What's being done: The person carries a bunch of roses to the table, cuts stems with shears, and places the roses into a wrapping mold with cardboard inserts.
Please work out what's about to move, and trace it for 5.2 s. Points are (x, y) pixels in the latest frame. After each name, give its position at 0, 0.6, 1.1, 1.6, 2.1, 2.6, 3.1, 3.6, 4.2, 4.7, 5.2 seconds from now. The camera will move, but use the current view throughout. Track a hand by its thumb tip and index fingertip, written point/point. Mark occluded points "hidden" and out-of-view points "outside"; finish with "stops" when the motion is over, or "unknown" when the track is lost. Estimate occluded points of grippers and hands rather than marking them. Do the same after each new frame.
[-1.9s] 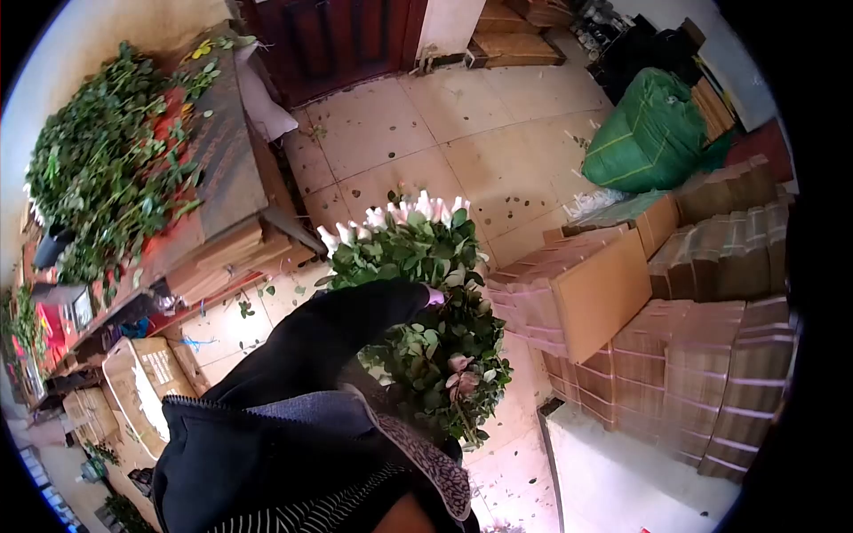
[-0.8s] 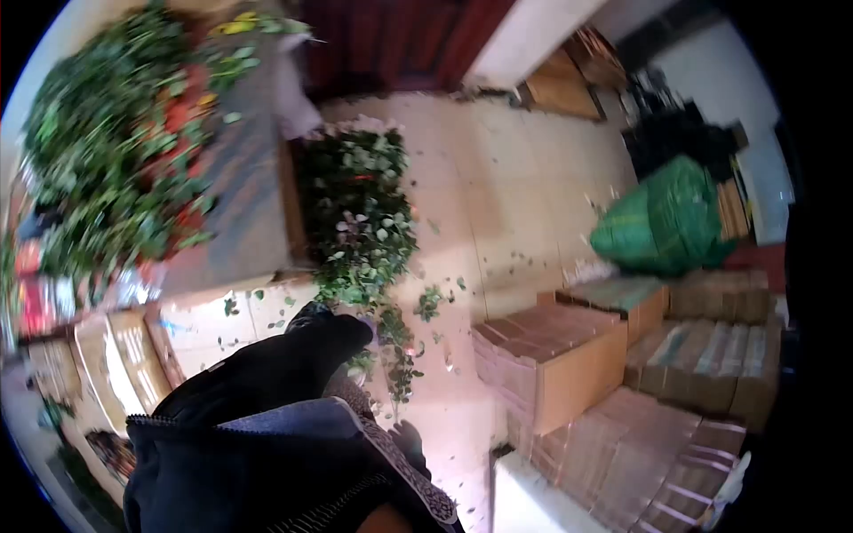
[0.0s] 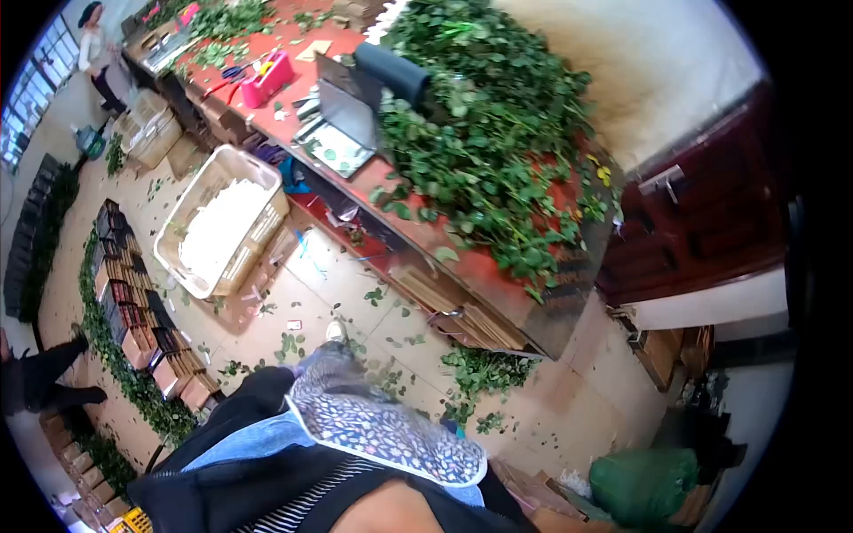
dark blue-handled scissors: (240, 69) (240, 69) (242, 62) (246, 78) outside (386, 30) (465, 40) (468, 34) (340, 1) (250, 44) (231, 80)
green plastic tie strap: (460, 27) (460, 27) (460, 27) (460, 27) (460, 27) (460, 27) (460, 27) (460, 27) (460, 27) (506, 16) (629, 379)
left hand: (300, 369)/(296, 364) (237, 162)/(237, 159) (238, 67)/(234, 64) (237, 85)/(237, 75) (281, 4)/outside (387, 41)/(403, 37) (410, 19)/(421, 19) (327, 19)/(334, 19) outside/(348, 1) (244, 34)/(249, 36) (242, 65)/(242, 68)
right hand: (446, 412)/(440, 408) (388, 143)/(379, 146) (392, 38)/(398, 48) (365, 33)/(372, 37) (338, 14)/outside (392, 44)/(405, 36) (459, 51)/(464, 53) (461, 36)/(475, 47) outside (497, 8)/(494, 9) (615, 386)/(620, 391)

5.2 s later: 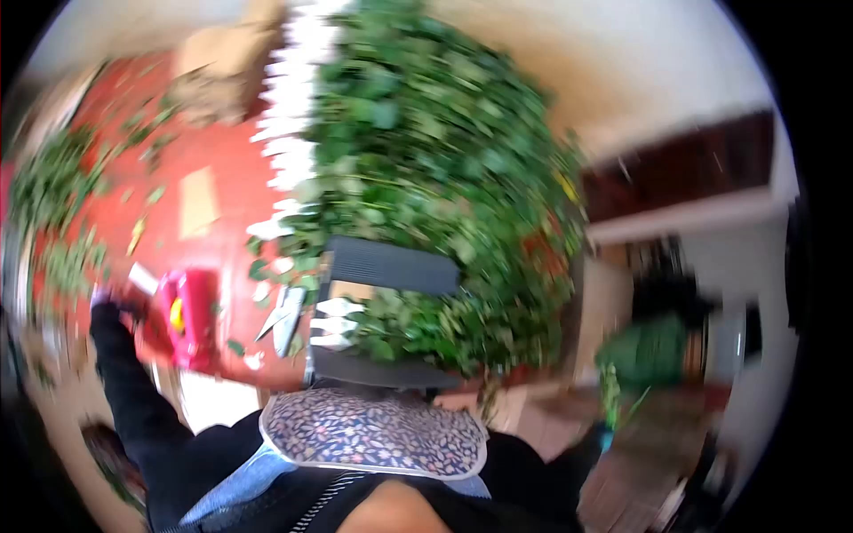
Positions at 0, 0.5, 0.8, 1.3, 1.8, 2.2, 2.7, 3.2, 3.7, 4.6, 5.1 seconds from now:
green plastic tie strap: (612, 393) (612, 385) (510, 458) (440, 506) (432, 479) (432, 479) (432, 479) hidden hidden hidden hidden
leafy long-stemmed rose: hidden hidden hidden (461, 419) (461, 419) (463, 417) (513, 461) (534, 477) (573, 413) (371, 299) (384, 297)
white mesh bud sleeve: hidden hidden hidden (454, 414) (454, 414) (454, 411) (518, 468) (575, 472) (583, 399) (339, 284) hidden
left hand: (115, 267)/(116, 267) (123, 296)/(121, 289) (130, 309)/(131, 299) (226, 338)/(224, 329) (402, 432)/(400, 427) (427, 444)/(424, 442) (428, 445)/(425, 443) (400, 448)/(390, 445) (280, 429)/(280, 428) (333, 330)/(347, 320) (347, 306)/(356, 295)
right hand: (606, 416)/(609, 415) (640, 423)/(638, 416) (535, 493)/(535, 502) (484, 509)/(479, 511) (468, 466)/(468, 464) (453, 419)/(456, 416) (508, 461)/(514, 458) (564, 472)/(566, 467) (584, 412)/(589, 394) (368, 297)/(360, 277) (371, 302)/(365, 285)

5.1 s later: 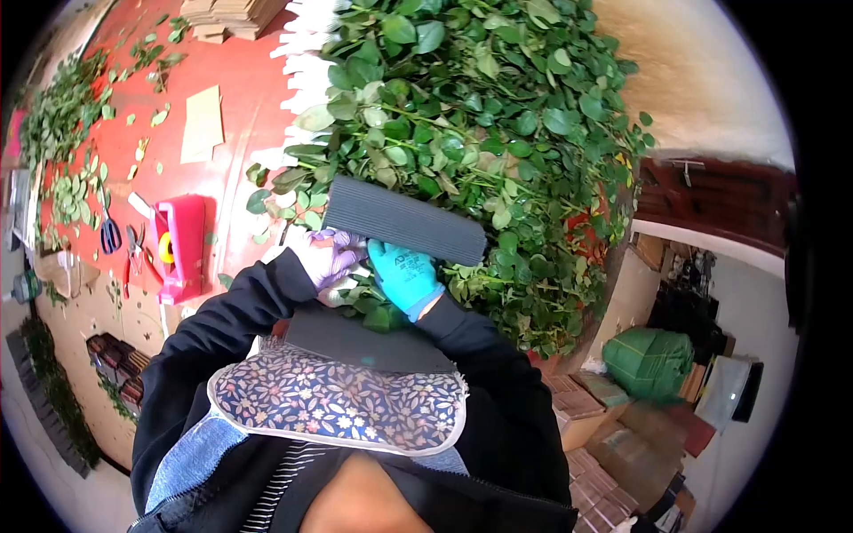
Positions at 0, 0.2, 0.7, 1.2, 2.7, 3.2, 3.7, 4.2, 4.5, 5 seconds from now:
leafy long-stemmed rose: (393, 269) (415, 284) (415, 284) (415, 284) hidden hidden hidden hidden hidden hidden
long-stemmed cream rose: hidden hidden hidden (428, 128) (435, 266) (409, 260) (387, 263) (385, 262) (383, 252) (384, 254)
white mesh bud sleeve: hidden hidden hidden hidden (355, 241) (360, 247) (353, 250) (339, 247) (289, 239) hidden
left hand: (349, 264)/(363, 253) (351, 269)/(367, 258) (352, 278)/(371, 264) (349, 286)/(365, 270) (359, 263)/(365, 243) (343, 245)/(350, 225) (347, 249)/(345, 243) (315, 235)/(310, 235) (270, 225)/(271, 221) (341, 223)/(335, 226)
right hand: (381, 262)/(379, 240) (399, 289)/(396, 259) (472, 297)/(469, 278) (445, 144)/(450, 118) (483, 285)/(475, 267) (413, 287)/(414, 269) (383, 257)/(388, 243) (390, 259)/(387, 245) stops

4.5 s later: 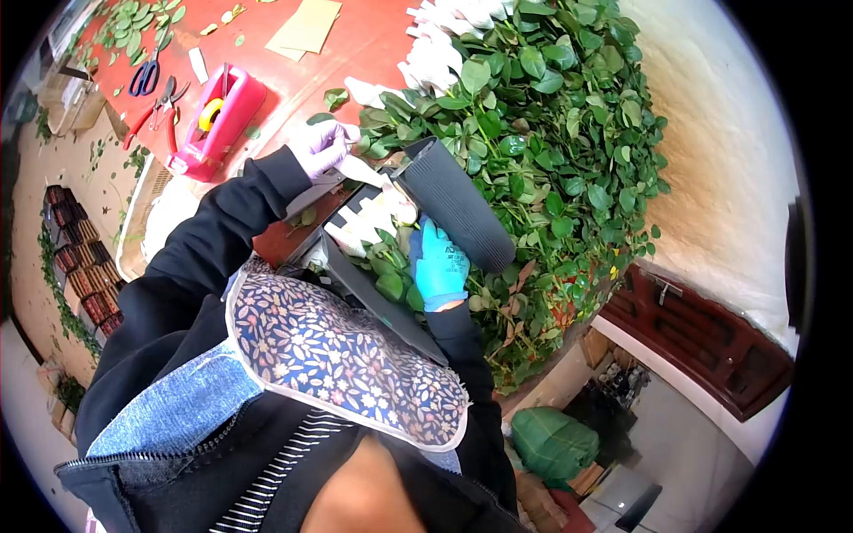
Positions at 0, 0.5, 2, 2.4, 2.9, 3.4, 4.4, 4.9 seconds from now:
white mesh bud sleeve: (357, 169) hidden (318, 214) (318, 226) (170, 251) hidden hidden hidden
left hand: (347, 146)/(350, 143) (394, 185)/(386, 185) (339, 185)/(330, 187) (351, 216)/(351, 212) (164, 248)/(166, 238) (340, 231)/(338, 223) (359, 230)/(374, 232) (355, 226)/(372, 232)
right hand: (418, 237)/(425, 225) (421, 237)/(423, 224) (421, 254)/(424, 239) (395, 254)/(399, 251) (394, 252)/(400, 245) (383, 264)/(380, 263) (427, 245)/(437, 233) (391, 273)/(384, 271)

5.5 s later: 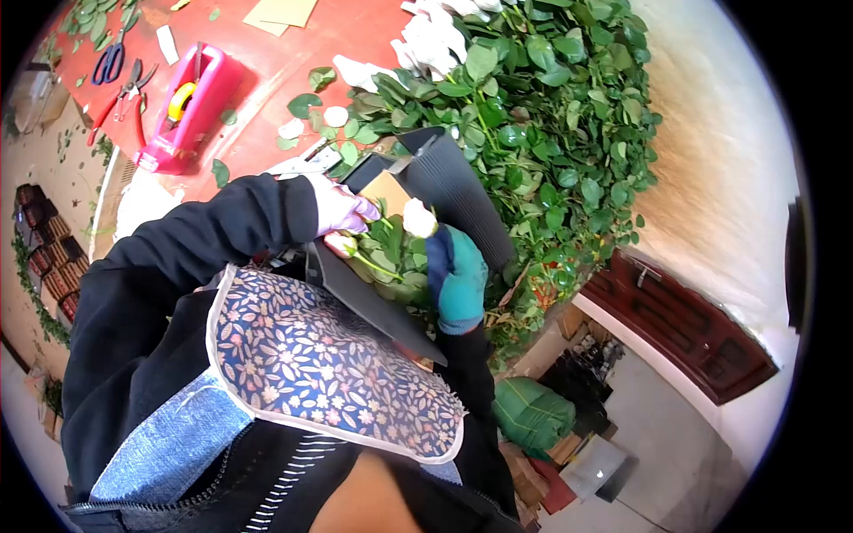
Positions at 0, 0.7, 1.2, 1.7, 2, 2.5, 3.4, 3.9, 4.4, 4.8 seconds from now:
long-stemmed cream rose: (440, 243) (514, 250) (525, 219) (494, 218) (489, 228) (504, 318) (447, 283) (412, 261) (412, 245) hidden
long-stemmed pale pink rose: hidden hidden hidden hidden hidden (558, 345) (515, 269) (658, 421) (536, 105) (536, 105)
left hand: (346, 227)/(361, 228) (344, 219)/(364, 223) (344, 219)/(370, 224) (350, 217)/(371, 226) (339, 206)/(364, 221) (347, 214)/(369, 222) (439, 233)/(486, 226) (361, 223)/(367, 221) (376, 213)/(390, 203) (367, 201)/(391, 190)
right hand: (432, 241)/(437, 228) (515, 244)/(526, 229) (513, 255)/(533, 233) (501, 256)/(505, 234) (500, 259)/(504, 242) (588, 357)/(602, 341) (545, 295)/(558, 275) (656, 403)/(667, 391) (530, 264)/(529, 233) (423, 246)/(419, 213)

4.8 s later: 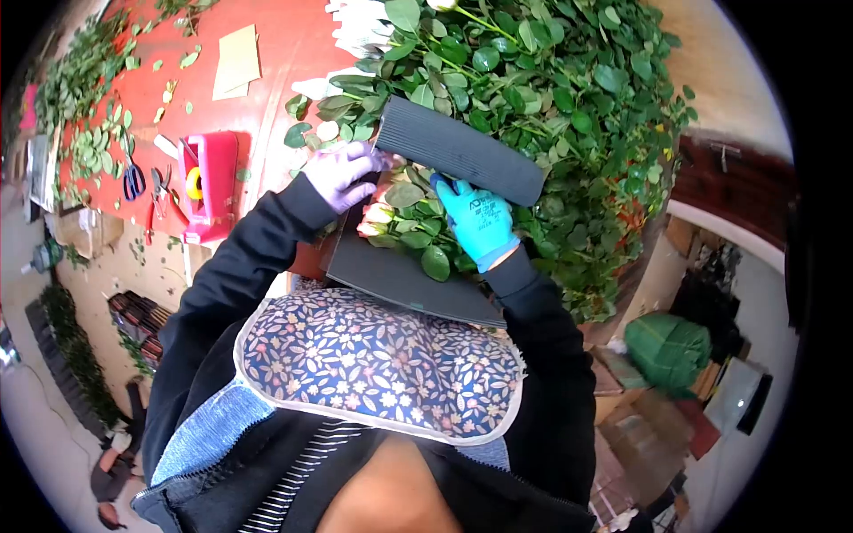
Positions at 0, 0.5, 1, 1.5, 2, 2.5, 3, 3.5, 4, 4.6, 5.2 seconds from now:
long-stemmed cream-pink rose: hidden hidden hidden hidden (474, 63) (541, 74) (443, 169) (427, 140) (741, 249) (467, 185) (451, 190)
white mesh bud sleeve: hidden hidden hidden hidden hidden outside (337, 144) (278, 139) (250, 303) hidden hidden
left hand: (373, 188)/(388, 167) (387, 208)/(402, 199) (389, 209)/(393, 198) (390, 209)/(409, 197) (385, 219)/(407, 207) (341, 176)/(353, 156) (301, 145)/(326, 141) (247, 144)/(260, 154) (245, 292)/(237, 310) (388, 206)/(398, 195) (382, 211)/(398, 194)
right hand: (458, 207)/(438, 177) (469, 210)/(448, 186) (436, 201)/(434, 173) (432, 203)/(425, 183) (478, 73)/(487, 61) (594, 132)/(591, 101) (507, 193)/(490, 166) (509, 165)/(500, 144) unknown

